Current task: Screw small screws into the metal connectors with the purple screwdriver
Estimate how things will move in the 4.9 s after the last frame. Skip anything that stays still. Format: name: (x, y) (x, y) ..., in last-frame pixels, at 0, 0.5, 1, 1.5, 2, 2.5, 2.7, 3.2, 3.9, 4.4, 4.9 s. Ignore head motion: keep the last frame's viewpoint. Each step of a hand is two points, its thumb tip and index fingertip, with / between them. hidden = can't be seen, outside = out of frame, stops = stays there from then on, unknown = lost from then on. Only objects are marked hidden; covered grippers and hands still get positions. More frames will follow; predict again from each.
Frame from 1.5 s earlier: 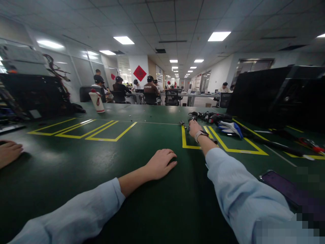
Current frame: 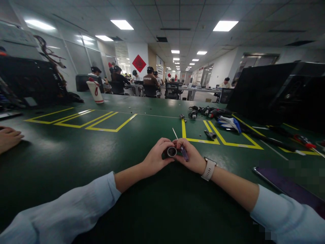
purple screwdriver: (182, 148) (183, 151) (183, 156) (183, 157) (199, 154) (196, 157) (196, 157) (198, 155) (196, 157) (194, 156) (188, 159)
round metal connector: (172, 151) (174, 155) (172, 150) (173, 148) (165, 147) (166, 147) (166, 146) (172, 148) (169, 148) stops
left hand: (174, 160)/(176, 149) (173, 159)/(178, 153) (171, 160)/(179, 158) (175, 163)/(178, 161) (165, 151)/(168, 143) (168, 152)/(168, 141) (168, 151)/(168, 140) (170, 159)/(182, 154) (168, 153)/(172, 144) (169, 151)/(169, 141) (169, 150)/(169, 142)
right hand: (175, 156)/(178, 150) (179, 160)/(180, 152) (182, 164)/(179, 157) (182, 163)/(178, 158) (192, 144)/(192, 160) (187, 147)/(191, 164) (188, 146)/(191, 163) (190, 144)/(193, 160) (186, 147)/(192, 164) (186, 147)/(184, 161) (178, 157)/(175, 161)

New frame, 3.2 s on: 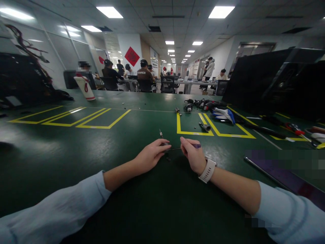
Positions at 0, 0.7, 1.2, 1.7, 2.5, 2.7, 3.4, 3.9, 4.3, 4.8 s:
purple screwdriver: (189, 147) (186, 149) (185, 149) (179, 152) (177, 156) (176, 156) stops
left hand: (162, 153)/(174, 147) (161, 147)/(164, 138) (161, 145)/(161, 135) (161, 144)/(161, 136) (160, 145)/(161, 138) (160, 145)/(161, 138) (160, 145)/(161, 138) (160, 146)/(161, 139) stops
right hand: (181, 137)/(184, 153) (177, 141)/(183, 157) (176, 140)/(175, 154) (169, 150)/(166, 155) (167, 154)/(164, 158) stops

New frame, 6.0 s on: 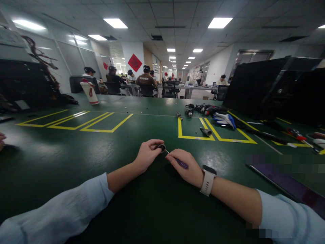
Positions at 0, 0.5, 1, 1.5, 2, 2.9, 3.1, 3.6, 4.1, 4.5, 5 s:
purple screwdriver: (179, 161) (178, 163) (190, 155) (187, 156) (186, 154) (177, 163) stops
right hand: (169, 159)/(166, 162) (168, 161)/(166, 164) (179, 145)/(183, 163) (176, 145)/(181, 162) (177, 144)/(179, 160) (167, 162)/(165, 166) (167, 162)/(165, 165) (167, 161)/(165, 164) stops

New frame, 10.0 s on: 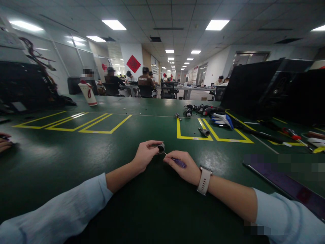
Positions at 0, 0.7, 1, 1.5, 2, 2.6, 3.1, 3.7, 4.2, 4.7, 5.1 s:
purple screwdriver: (176, 161) (176, 162) (175, 162) (176, 162) (181, 157) (186, 150) (184, 151) (185, 154) (182, 162) (184, 149) (184, 148)
round metal connector: (160, 148) (161, 149) (161, 149) (161, 149) (161, 148) (156, 140) (158, 143) (164, 147) (161, 150) (150, 135) (142, 127)
small screw: hidden hidden hidden hidden hidden hidden (170, 167) (168, 147) (165, 151) (168, 148) (169, 149)
left hand: (161, 150)/(163, 143) (161, 151)/(162, 146) (162, 151)/(163, 145) (162, 151)/(163, 146) (161, 150)/(161, 145) (162, 147)/(160, 135) (164, 150)/(162, 137) (166, 153)/(165, 141) (163, 150)/(165, 145) (155, 139)/(153, 130) (144, 130)/(144, 124)
right hand: (166, 161)/(163, 164) (166, 163)/(163, 164) (166, 162)/(163, 164) (166, 162)/(164, 164) (170, 154)/(169, 161) (175, 143)/(183, 157) (177, 141)/(183, 155) (174, 149)/(175, 159) (168, 158)/(171, 167) (175, 143)/(174, 154) (176, 141)/(174, 151)

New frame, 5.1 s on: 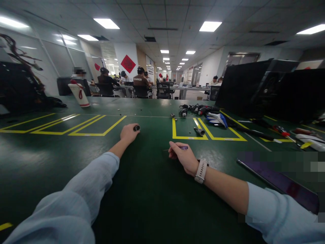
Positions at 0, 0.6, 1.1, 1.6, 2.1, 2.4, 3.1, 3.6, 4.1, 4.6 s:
purple screwdriver: (179, 148) (175, 152) (175, 165) (172, 159) (170, 158) (169, 158) (170, 159) (170, 160) (173, 166) (171, 158)
round metal connector: (136, 128) (152, 153) (152, 158) (151, 154) (151, 154) (150, 155) (150, 157) (151, 157) (154, 159) (153, 160)
small screw: (164, 150) (158, 157) (157, 160) (155, 156) hidden hidden hidden hidden hidden hidden
left hand: (139, 131)/(139, 126) (160, 159)/(157, 150) (159, 159)/(155, 160) (159, 156)/(155, 158) (157, 156)/(154, 158) (158, 157)/(154, 158) (159, 158)/(155, 159) (158, 158)/(155, 160) (158, 160)/(156, 162) (160, 162)/(157, 163)
right hand: (171, 142)/(169, 152) (179, 139)/(178, 152) (164, 160)/(161, 171) (168, 153)/(162, 162) (169, 152)/(163, 160) (168, 153)/(162, 161) (168, 153)/(163, 162) (167, 153)/(163, 163) (164, 160)/(160, 169) (169, 149)/(165, 160)

